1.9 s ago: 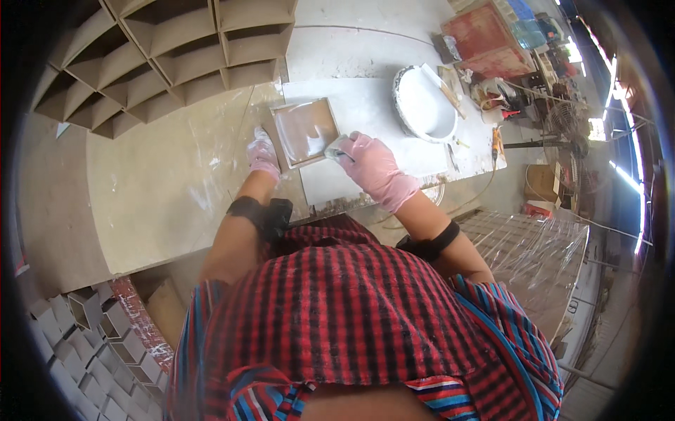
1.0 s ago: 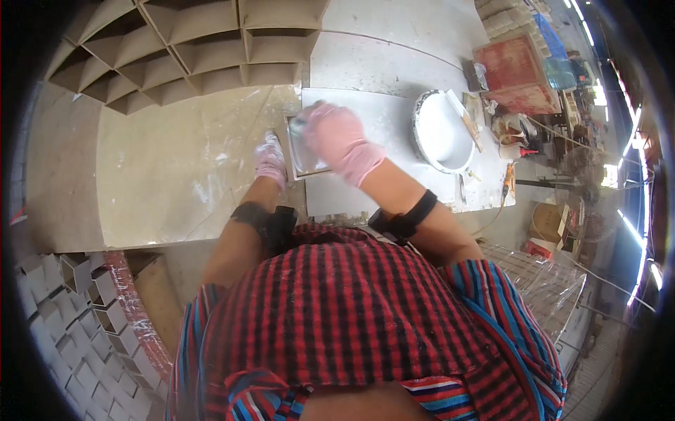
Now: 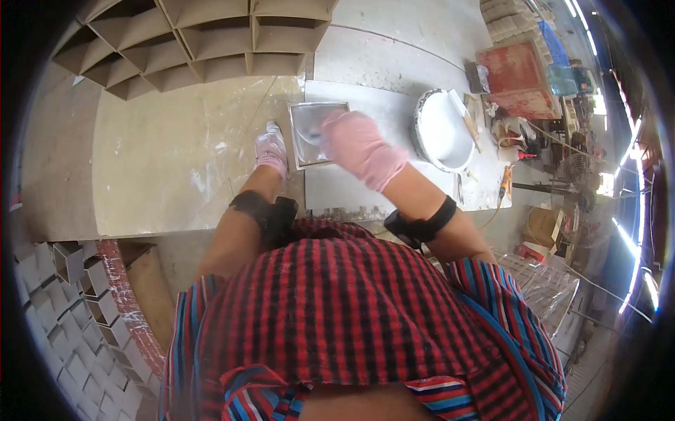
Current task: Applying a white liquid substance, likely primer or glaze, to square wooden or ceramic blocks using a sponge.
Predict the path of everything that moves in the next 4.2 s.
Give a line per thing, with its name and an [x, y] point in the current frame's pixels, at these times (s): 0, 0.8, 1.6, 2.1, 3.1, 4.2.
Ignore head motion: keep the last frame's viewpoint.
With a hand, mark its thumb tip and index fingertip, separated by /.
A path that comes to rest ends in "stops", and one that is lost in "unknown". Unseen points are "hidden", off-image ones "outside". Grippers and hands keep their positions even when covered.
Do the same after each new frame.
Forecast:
square open wooden box: [314, 136] [317, 135] [316, 135] [315, 135] [331, 125] [332, 120]
green sponge: [314, 133] [326, 163] hidden hidden [346, 118] [348, 115]
left hand: [271, 120]/[276, 135] [270, 120]/[278, 137] [267, 122]/[278, 137] [274, 122]/[269, 137] [287, 117]/[292, 126] [291, 113]/[295, 121]
right hand: [322, 145]/[321, 136] [334, 167]/[315, 153] [376, 144]/[355, 139] [372, 142]/[355, 143] [344, 120]/[343, 108] [348, 116]/[343, 105]

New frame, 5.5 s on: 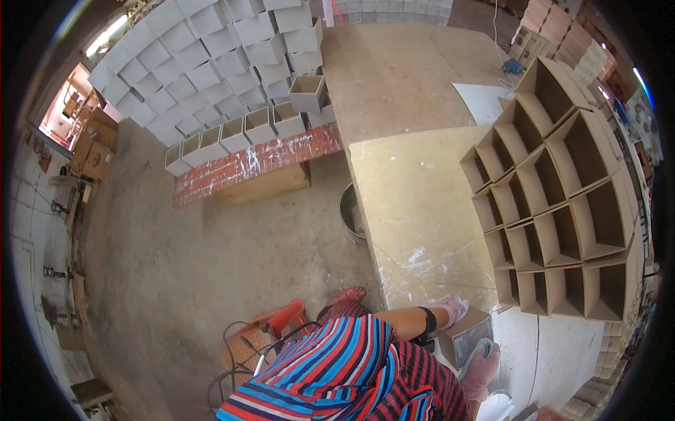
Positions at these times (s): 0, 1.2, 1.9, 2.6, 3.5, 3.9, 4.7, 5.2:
square open wooden box: [464, 336] [465, 337] [464, 348] [442, 328] [440, 329] [444, 329] [453, 324] [473, 348]
green sponge: [483, 348] hidden hidden [482, 323] [479, 318] [495, 356] [460, 348] [469, 398]
left hand: [461, 304]/[455, 308] [463, 307]/[458, 309] [456, 308]/[460, 301] [451, 286]/[438, 297] [452, 295]/[440, 298] [449, 286]/[440, 294] [457, 290]/[449, 299] [495, 325]/[490, 325]

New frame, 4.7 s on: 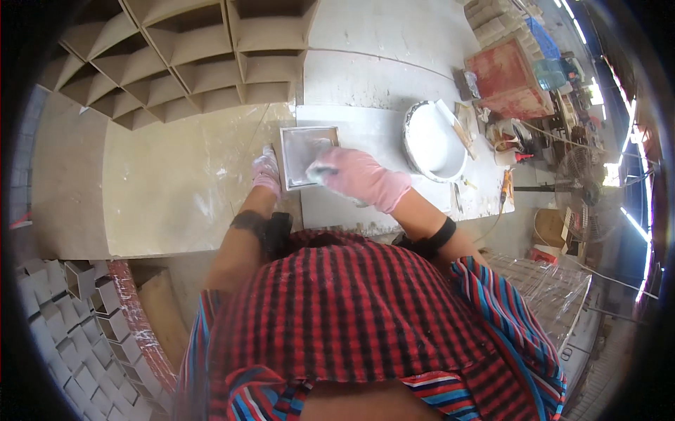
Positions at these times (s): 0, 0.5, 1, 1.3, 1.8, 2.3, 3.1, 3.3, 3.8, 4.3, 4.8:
square open wooden box: [308, 155] [332, 147] [334, 154] [334, 156] [327, 144] [335, 154] [341, 147] [331, 141] [346, 149] [348, 148] [337, 158]
green sponge: [320, 173] [399, 164] [382, 153] [371, 147] [386, 154] [366, 146] [370, 170] [351, 159] [296, 163] [299, 165] [341, 143]
left hand: [268, 146]/[278, 155] [308, 118]/[311, 121] [309, 170]/[315, 164] [314, 173]/[319, 167] [332, 180]/[332, 172] [335, 189]/[327, 181] [324, 177]/[329, 144] [317, 173]/[316, 131] [316, 171]/[320, 132] [309, 173]/[317, 134] [328, 201]/[347, 178]
right hand: [322, 173]/[317, 163] [412, 145]/[399, 140] [385, 149]/[388, 140] [373, 150]/[378, 139] [385, 154]/[392, 145] [365, 152]/[367, 144] [368, 175]/[367, 167] [357, 163]/[356, 156] [312, 166]/[310, 157] [317, 162]/[316, 156] [345, 151]/[341, 141]

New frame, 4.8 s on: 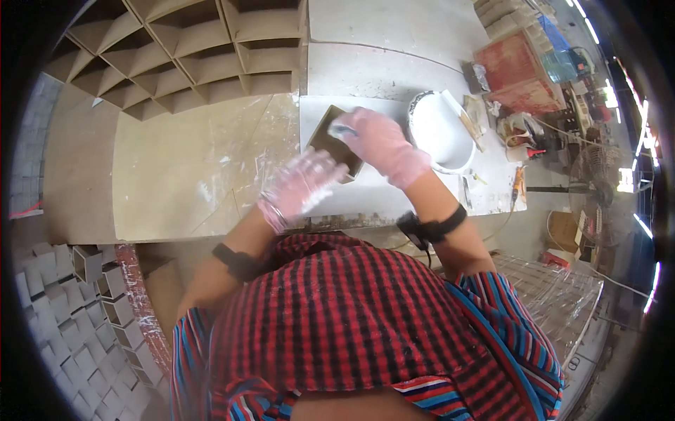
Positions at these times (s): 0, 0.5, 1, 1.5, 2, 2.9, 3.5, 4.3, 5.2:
green sponge: [339, 129] [305, 132] [317, 108] [352, 117] [380, 133] [429, 139] [454, 141] [455, 133] [455, 134]
left hand: [327, 188]/[346, 165] [334, 189]/[345, 168] [332, 187]/[344, 170] [331, 184]/[341, 171] [334, 178]/[341, 168] [335, 177]/[340, 166] [347, 155]/[348, 154] [342, 158]/[342, 157] [341, 158]/[342, 155]
right hand: [342, 137]/[339, 128] [320, 129]/[310, 126] [331, 105]/[321, 101] [360, 122]/[354, 113] [383, 130]/[381, 124] [433, 138]/[433, 137] [454, 131]/[452, 121] [462, 119]/[453, 118] [465, 121]/[455, 118]

